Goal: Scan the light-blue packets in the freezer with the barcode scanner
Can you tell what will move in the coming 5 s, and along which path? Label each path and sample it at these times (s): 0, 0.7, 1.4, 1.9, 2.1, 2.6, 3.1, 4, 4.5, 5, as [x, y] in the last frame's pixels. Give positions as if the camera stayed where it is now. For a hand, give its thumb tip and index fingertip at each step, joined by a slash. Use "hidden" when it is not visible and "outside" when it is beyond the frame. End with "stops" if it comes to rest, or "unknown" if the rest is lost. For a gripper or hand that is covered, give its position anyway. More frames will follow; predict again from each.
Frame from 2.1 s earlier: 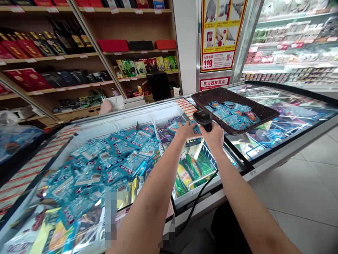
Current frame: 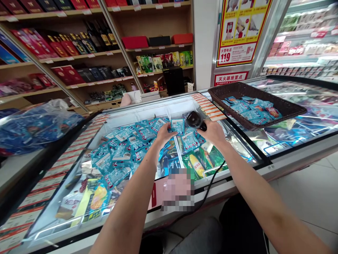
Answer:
black corded barcode scanner: [195, 121] [192, 124] [189, 128] [188, 127] [190, 126] [195, 119] [197, 118] [197, 118] [195, 120] [191, 126]
light-blue packet: [177, 126] [172, 122] [172, 121] [172, 121] [172, 121] [163, 121] [166, 122] [168, 124] hidden hidden
light-blue packet: [189, 140] [189, 140] [189, 140] [189, 140] [189, 140] [189, 140] [189, 140] [183, 136] [170, 126] [172, 126]
left hand: [177, 133]/[173, 124] [172, 127]/[168, 125] [172, 128]/[169, 130] [172, 128]/[169, 129] [171, 128]/[168, 124] [169, 129]/[166, 125] [171, 131]/[169, 128] [184, 143]/[176, 132] [174, 131]/[168, 127] [176, 131]/[170, 134]
right hand: [198, 129]/[204, 126] [197, 133]/[200, 128] [195, 136]/[197, 131] [195, 137]/[196, 131] [196, 135]/[198, 130] [199, 129]/[202, 125] [199, 128]/[203, 123] [200, 128]/[203, 123] [198, 129]/[202, 126] [196, 135]/[198, 130]

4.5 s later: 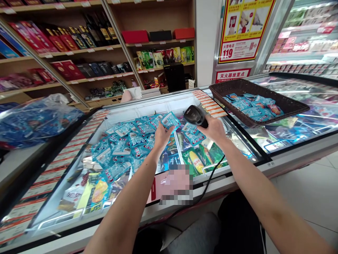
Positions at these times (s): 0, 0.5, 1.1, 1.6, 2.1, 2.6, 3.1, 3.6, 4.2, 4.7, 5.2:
black corded barcode scanner: [195, 116] [190, 122] [188, 125] [188, 125] [191, 121] [194, 118] [196, 117] [195, 117] [194, 118] [191, 122] [188, 125]
light-blue packet: hidden hidden hidden hidden hidden [188, 129] [188, 129] [184, 126] [178, 120] [177, 120] [176, 118]
left hand: [174, 127]/[168, 123] [175, 128]/[170, 131] [175, 128]/[170, 130] [175, 127]/[171, 130] [175, 127]/[160, 116] [178, 129]/[181, 125] [188, 129]/[185, 125] [188, 133]/[181, 118] [177, 125]/[175, 121] [178, 125]/[173, 125] [178, 125]/[172, 126]
right hand: [198, 126]/[202, 122] [195, 132]/[198, 127] [194, 134]/[196, 129] [194, 135]/[196, 129] [196, 130]/[199, 125] [198, 128]/[202, 123] [199, 126]/[203, 121] [199, 126]/[203, 121] [198, 127]/[202, 123] [196, 130]/[199, 125] [194, 134]/[196, 129]

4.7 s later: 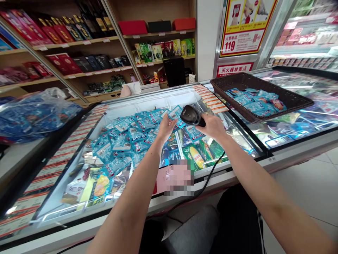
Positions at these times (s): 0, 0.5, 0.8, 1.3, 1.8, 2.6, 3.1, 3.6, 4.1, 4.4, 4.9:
black corded barcode scanner: [192, 116] [189, 120] [188, 121] [191, 118] [200, 109] [202, 109] [196, 114] [195, 114] [192, 117] [190, 119] [190, 120]
light-blue packet: [194, 133] [194, 133] [194, 133] [194, 133] [194, 133] [187, 122] [180, 118] [179, 116] [177, 114] stops
left hand: [179, 119]/[173, 119] [178, 120]/[172, 121] [178, 120]/[172, 121] [177, 120]/[172, 119] [175, 123]/[180, 120] [188, 128]/[180, 119] [181, 122]/[176, 119] [180, 120]/[174, 119] [179, 120]/[172, 122] stops
right hand: [197, 125]/[200, 120] [195, 129]/[197, 124] [195, 130]/[196, 124] [196, 127]/[199, 122] [203, 119]/[207, 115] [204, 118]/[208, 116] [199, 122]/[203, 119] [199, 123]/[202, 119] [197, 126]/[199, 122] stops

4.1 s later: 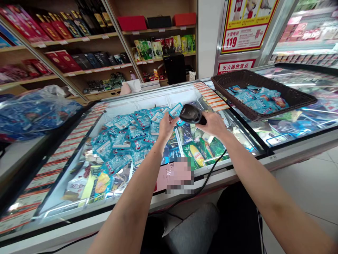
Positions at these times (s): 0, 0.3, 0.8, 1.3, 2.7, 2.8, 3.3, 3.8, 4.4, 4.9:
black corded barcode scanner: [192, 115] [190, 117] [190, 118] [205, 103] [204, 105] [201, 106] [191, 115] stops
light-blue packet: [197, 118] [197, 118] [197, 118] [197, 118] [180, 114] [181, 114] [176, 110] stops
left hand: [179, 118]/[172, 119] [178, 118]/[172, 120] [178, 118]/[172, 119] [176, 119]/[170, 107] [181, 119]/[172, 112] [180, 119]/[173, 113] [179, 117]/[176, 122] stops
right hand: [197, 124]/[199, 120] [196, 126]/[198, 122] [196, 126]/[197, 121] [205, 112]/[211, 110] [204, 113]/[209, 112] [202, 115]/[206, 113] [196, 124]/[199, 119] stops

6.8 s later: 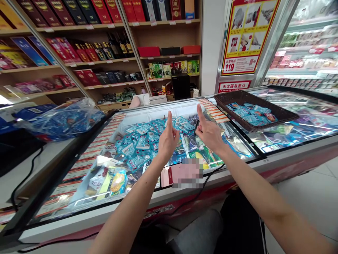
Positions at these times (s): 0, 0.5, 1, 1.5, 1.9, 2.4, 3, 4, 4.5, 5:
black corded barcode scanner: [198, 126] [198, 126] [198, 126] [198, 126] [198, 126] [198, 126] [198, 126] [200, 130] [156, 121] [162, 124]
left hand: [178, 133]/[168, 114] [168, 147]/[159, 123] [168, 172]/[159, 155] [171, 169]/[163, 156] [160, 171]/[157, 159] [162, 169]/[164, 163] [153, 133]/[160, 158] [176, 150]/[178, 149] [160, 125]/[162, 124] [162, 133]/[159, 131]
right hand: [200, 127]/[196, 109] [189, 141]/[182, 119] [197, 158]/[202, 141] [197, 159]/[199, 145] [197, 157]/[196, 146] [197, 151]/[195, 154] [197, 125]/[194, 150] [202, 142]/[207, 137] [162, 146]/[168, 129] [189, 124]/[194, 124]

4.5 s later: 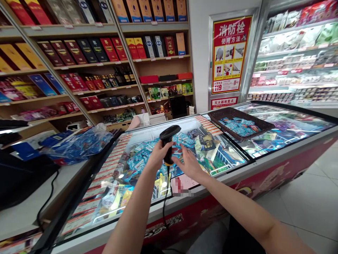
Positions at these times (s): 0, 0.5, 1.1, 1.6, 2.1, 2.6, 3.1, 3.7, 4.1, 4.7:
black corded barcode scanner: [169, 139] [170, 141] [176, 143] [177, 145] [179, 147] [180, 148] [180, 148] stops
light-blue packet: [186, 141] [186, 141] [186, 138] [188, 140] [194, 139] [192, 140] [192, 140] [193, 140] [201, 138] [202, 138]
left hand: [173, 142]/[173, 140] [171, 148]/[168, 147] [174, 149]/[172, 147] [174, 151]/[172, 149] [175, 153]/[174, 151] [176, 154]/[175, 151] [176, 154]/[176, 151] [176, 154]/[176, 150] stops
right hand: [175, 157]/[178, 144] [191, 139]/[195, 139] [187, 143]/[191, 139] [192, 140]/[192, 139] [198, 139]/[198, 138] [197, 140]/[197, 139] [197, 139]/[197, 138] [199, 139]/[198, 138] [205, 138]/[206, 136] [206, 138]/[209, 135]

